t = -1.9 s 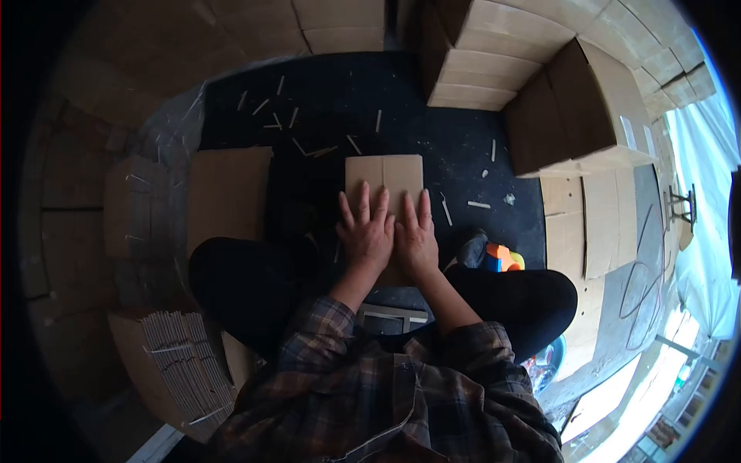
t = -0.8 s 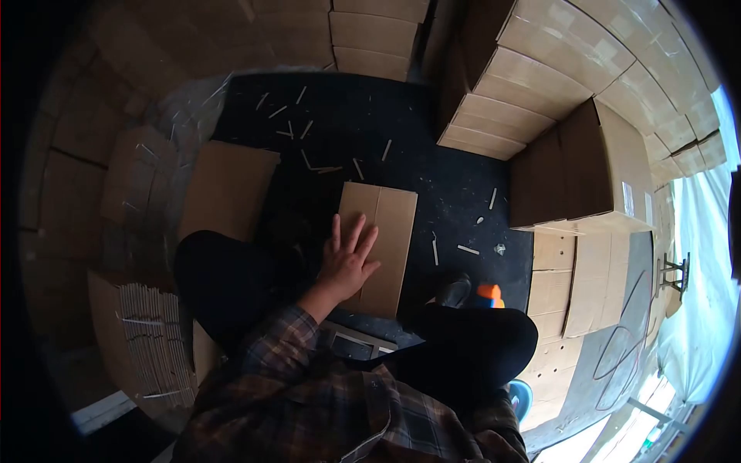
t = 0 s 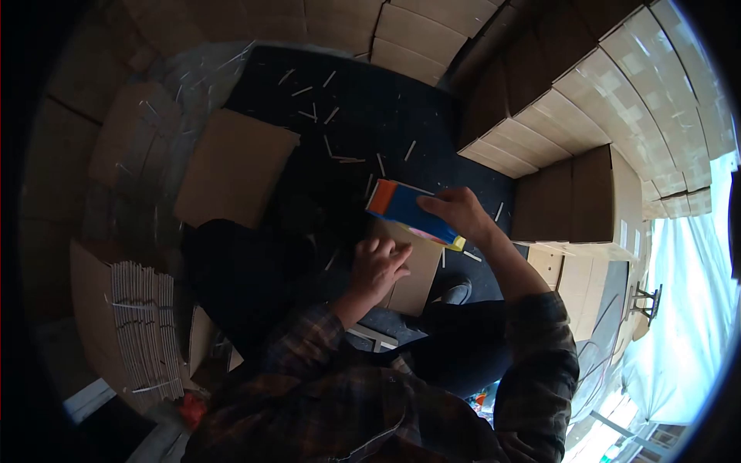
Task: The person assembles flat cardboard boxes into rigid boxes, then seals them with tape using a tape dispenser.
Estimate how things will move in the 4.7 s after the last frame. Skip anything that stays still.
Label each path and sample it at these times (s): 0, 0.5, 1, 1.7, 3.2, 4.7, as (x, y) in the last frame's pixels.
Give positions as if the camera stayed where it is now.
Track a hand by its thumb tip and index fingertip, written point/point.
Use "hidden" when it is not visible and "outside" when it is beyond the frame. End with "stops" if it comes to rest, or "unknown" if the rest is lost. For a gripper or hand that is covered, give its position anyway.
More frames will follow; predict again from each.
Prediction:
blue and orange tape dispenser: (415, 213) (413, 211) (412, 215) (419, 219) (428, 223) (473, 242)
left hand: (405, 273)/(410, 249) (355, 193)/(377, 204) (379, 198)/(384, 201) (361, 197)/(366, 202) (412, 285)/(425, 250) (412, 286)/(426, 254)
right hand: (422, 201)/(431, 207) (421, 198)/(430, 206) (415, 202)/(430, 210) (418, 205)/(440, 213) (409, 211)/(434, 213) (464, 234)/(473, 231)

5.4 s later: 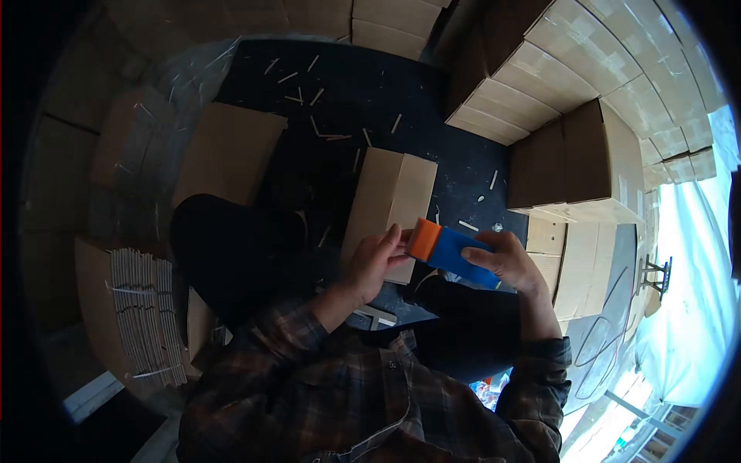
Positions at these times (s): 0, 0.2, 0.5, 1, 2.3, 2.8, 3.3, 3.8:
blue and orange tape dispenser: (453, 252) (441, 256) (419, 256) (403, 250) (405, 249) (491, 269) (449, 253) (456, 250)
left hand: (394, 223)/(415, 232) (388, 228)/(401, 233) (346, 221)/(347, 225) (321, 217)/(321, 225) (382, 266)/(366, 205) (381, 267)/(367, 205) (382, 266)/(367, 205) (383, 255)/(358, 204)
right hand: (463, 252)/(470, 245) (452, 253)/(456, 248) (426, 254)/(437, 252) (398, 246)/(424, 250) (396, 240)/(428, 242) (492, 266)/(500, 261) (444, 247)/(460, 248) (424, 237)/(429, 233)

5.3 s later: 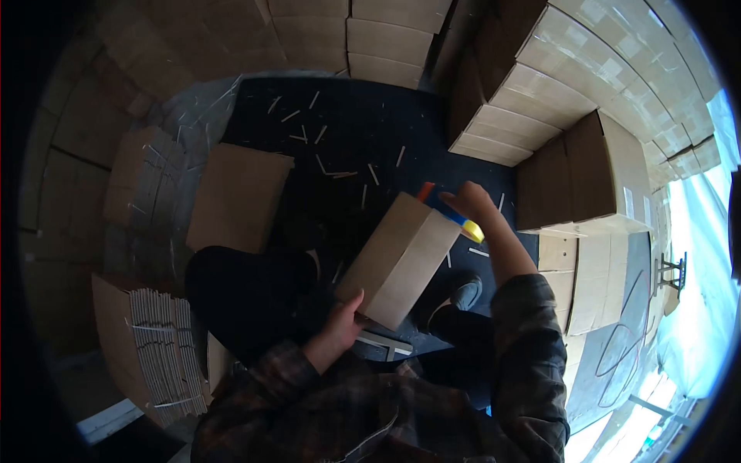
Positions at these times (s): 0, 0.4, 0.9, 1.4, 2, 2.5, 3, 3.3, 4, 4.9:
brown cardboard box: (399, 259) (404, 244) (402, 233) (399, 233) (399, 233) (399, 233) (399, 233) (400, 234) (388, 234) (418, 236)
blue and orange tape dispenser: (449, 210) (482, 263) (500, 232) (441, 246) (394, 236) (383, 229) (376, 225) (376, 224) (385, 226) (494, 257)
left hand: (358, 289)/(362, 289) (359, 220)/(346, 218) (360, 199)/(348, 194) (383, 217)/(399, 225) (337, 206)/(342, 209) (312, 198)/(317, 203) (333, 206)/(336, 211) (348, 215)/(349, 215) (374, 252)/(346, 203) (378, 253)/(369, 208)
right hand: (440, 196)/(459, 199) (477, 243)/(488, 260) (501, 234)/(513, 236) (456, 245)/(463, 237) (398, 232)/(416, 234) (377, 224)/(404, 224) (367, 216)/(397, 221) (369, 215)/(399, 220) (368, 219)/(399, 219) (496, 256)/(507, 250)

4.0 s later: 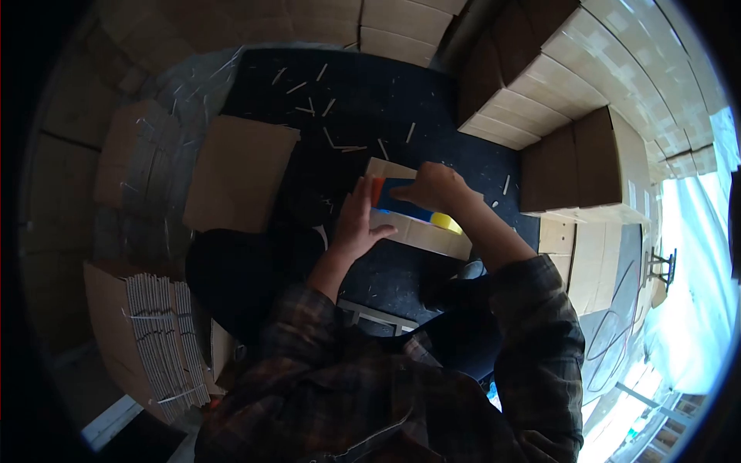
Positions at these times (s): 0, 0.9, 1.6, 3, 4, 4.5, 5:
brown cardboard box: (417, 210) (440, 212) (450, 211) (435, 210) (645, 232) (673, 196) (656, 177)
blue and orange tape dispenser: (412, 201) (511, 237) (536, 249) (510, 252) (639, 319) (674, 268) (666, 252)
left hand: (396, 228)/(370, 176) (398, 229)/(392, 183) (478, 255)/(480, 213) (471, 266)/(475, 209) (578, 294)/(593, 241) (656, 227)/(674, 193) (642, 208)/(658, 175)
right hand: (396, 193)/(425, 194) (514, 235)/(521, 230) (539, 247)/(543, 245) (471, 253)/(474, 247) (634, 310)/(641, 305) (677, 256)/(685, 250) (667, 229)/(667, 226)

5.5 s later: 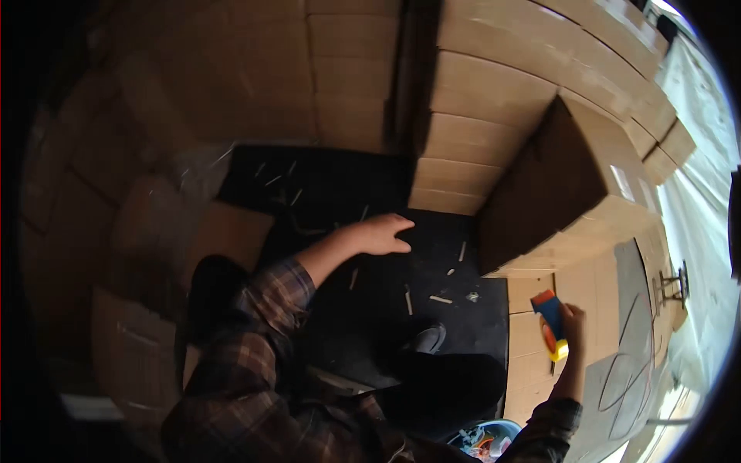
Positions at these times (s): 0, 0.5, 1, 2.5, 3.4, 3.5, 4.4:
brown cardboard box: (229, 237) (229, 237) (230, 255) (400, 282) (364, 280) (354, 277) (355, 286)
left hand: (407, 248)/(413, 221) (199, 263)/(201, 259) (223, 298)/(226, 303) (342, 340)/(349, 318) (328, 305)/(327, 286) (310, 284)/(308, 267) (347, 327)/(341, 324)
right hand: (562, 304)/(558, 310) (465, 324)/(466, 328) (423, 289)/(427, 292) (406, 268)/(431, 250) (371, 290)/(387, 256) (379, 303)/(390, 267) (369, 323)/(383, 291)

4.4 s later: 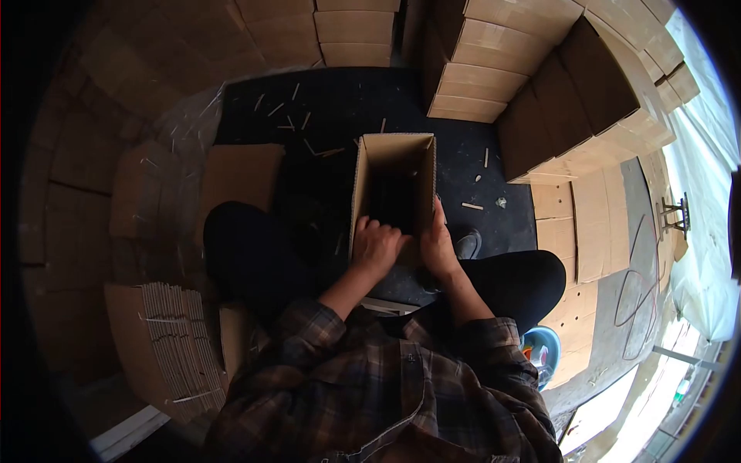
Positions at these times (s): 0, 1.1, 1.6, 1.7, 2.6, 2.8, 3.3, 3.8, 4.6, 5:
left hand: (405, 240)/(396, 238) (415, 199)/(412, 175) (410, 172)/(411, 165) (396, 159)/(401, 158) (391, 192)/(382, 168) (392, 194)/(384, 169) (395, 211)/(393, 186) stops
right hand: (427, 232)/(440, 195) (422, 238)/(434, 189) (405, 235)/(415, 194) (398, 238)/(411, 195) (403, 203)/(409, 178) (404, 205)/(410, 180) (409, 190)/(421, 164) (534, 171)/(527, 165) (535, 222)/(531, 231) (533, 225)/(526, 234)

